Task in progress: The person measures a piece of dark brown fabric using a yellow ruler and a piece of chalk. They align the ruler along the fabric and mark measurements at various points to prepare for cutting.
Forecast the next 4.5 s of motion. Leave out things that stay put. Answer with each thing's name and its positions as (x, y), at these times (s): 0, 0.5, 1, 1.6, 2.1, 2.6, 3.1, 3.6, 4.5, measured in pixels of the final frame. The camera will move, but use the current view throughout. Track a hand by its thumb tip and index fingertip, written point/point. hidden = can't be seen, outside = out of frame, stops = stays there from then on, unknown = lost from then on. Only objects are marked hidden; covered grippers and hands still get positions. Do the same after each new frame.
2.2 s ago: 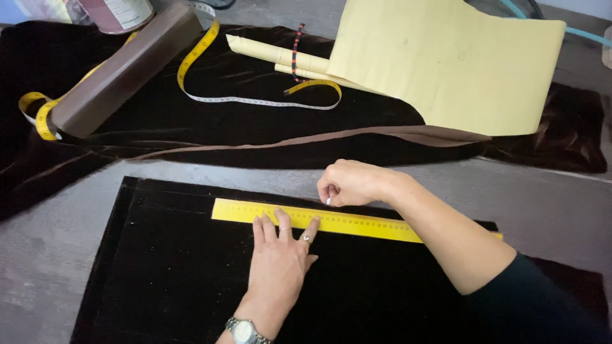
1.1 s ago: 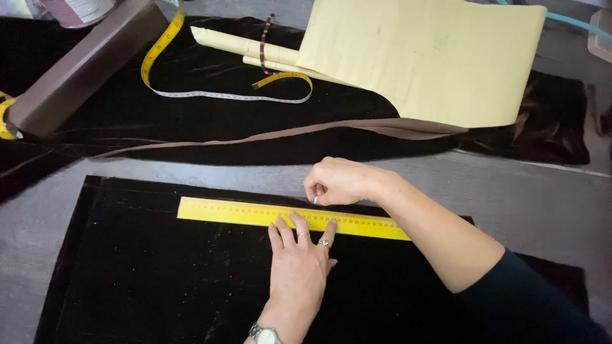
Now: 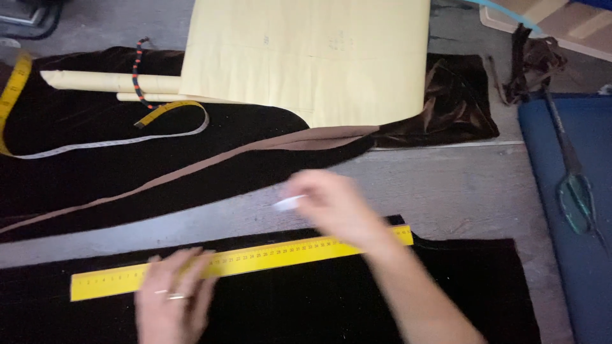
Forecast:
yellow ruler: (247, 260) (250, 260) (251, 259) (254, 260) (260, 260) (258, 260) stops
small white tailor's chalk: (288, 204) (425, 234) (423, 239) (424, 241) (424, 242) (426, 241) stops
left hand: (208, 275)/(205, 255) (106, 281)/(97, 268) (105, 282)/(95, 269) (106, 280)/(98, 269) (105, 279)/(97, 270) (73, 295)/(59, 294) (71, 294)/(67, 296) (72, 289)/(66, 292) (70, 291)/(58, 292)
right hand: (294, 204)/(288, 201) (431, 238)/(429, 236) (431, 242)/(426, 240) (431, 242)/(428, 242) (432, 243)/(428, 242) (433, 243)/(428, 243) (434, 244)/(428, 242) (434, 244)/(429, 244) (437, 241)/(433, 241)

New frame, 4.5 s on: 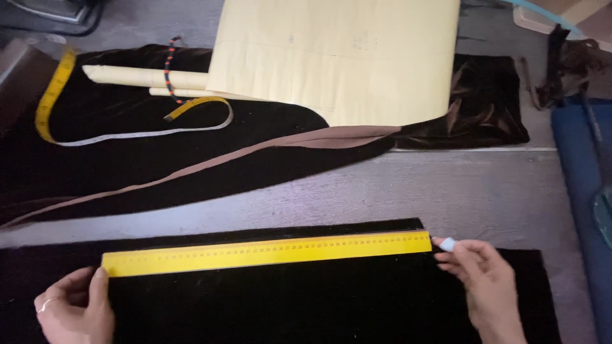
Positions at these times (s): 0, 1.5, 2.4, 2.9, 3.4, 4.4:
small white tailor's chalk: (447, 245) (253, 232) (260, 228) (231, 233) (227, 233) (223, 233)
left hand: (101, 270)/(90, 269) (291, 291)/(281, 255) (289, 293)/(282, 254) (287, 293)/(282, 254) (289, 294)/(282, 254) (290, 297)/(282, 254)
right hand: (456, 246)/(452, 246) (254, 226)/(258, 229) (261, 227)/(260, 229) (229, 230)/(231, 234) (231, 227)/(229, 235) (230, 224)/(226, 235)

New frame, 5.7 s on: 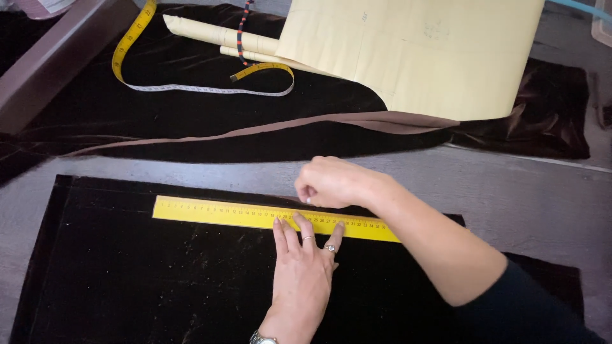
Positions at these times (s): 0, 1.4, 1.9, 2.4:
small white tailor's chalk: (309, 200) (358, 205) (358, 204) (377, 207)
left hand: (336, 264)/(342, 223) (340, 262)/(342, 223) (390, 262)/(395, 233) (392, 265)/(397, 233)
right hand: (315, 195)/(313, 207) (361, 203)/(361, 210) (367, 201)/(363, 211) (386, 202)/(382, 213)

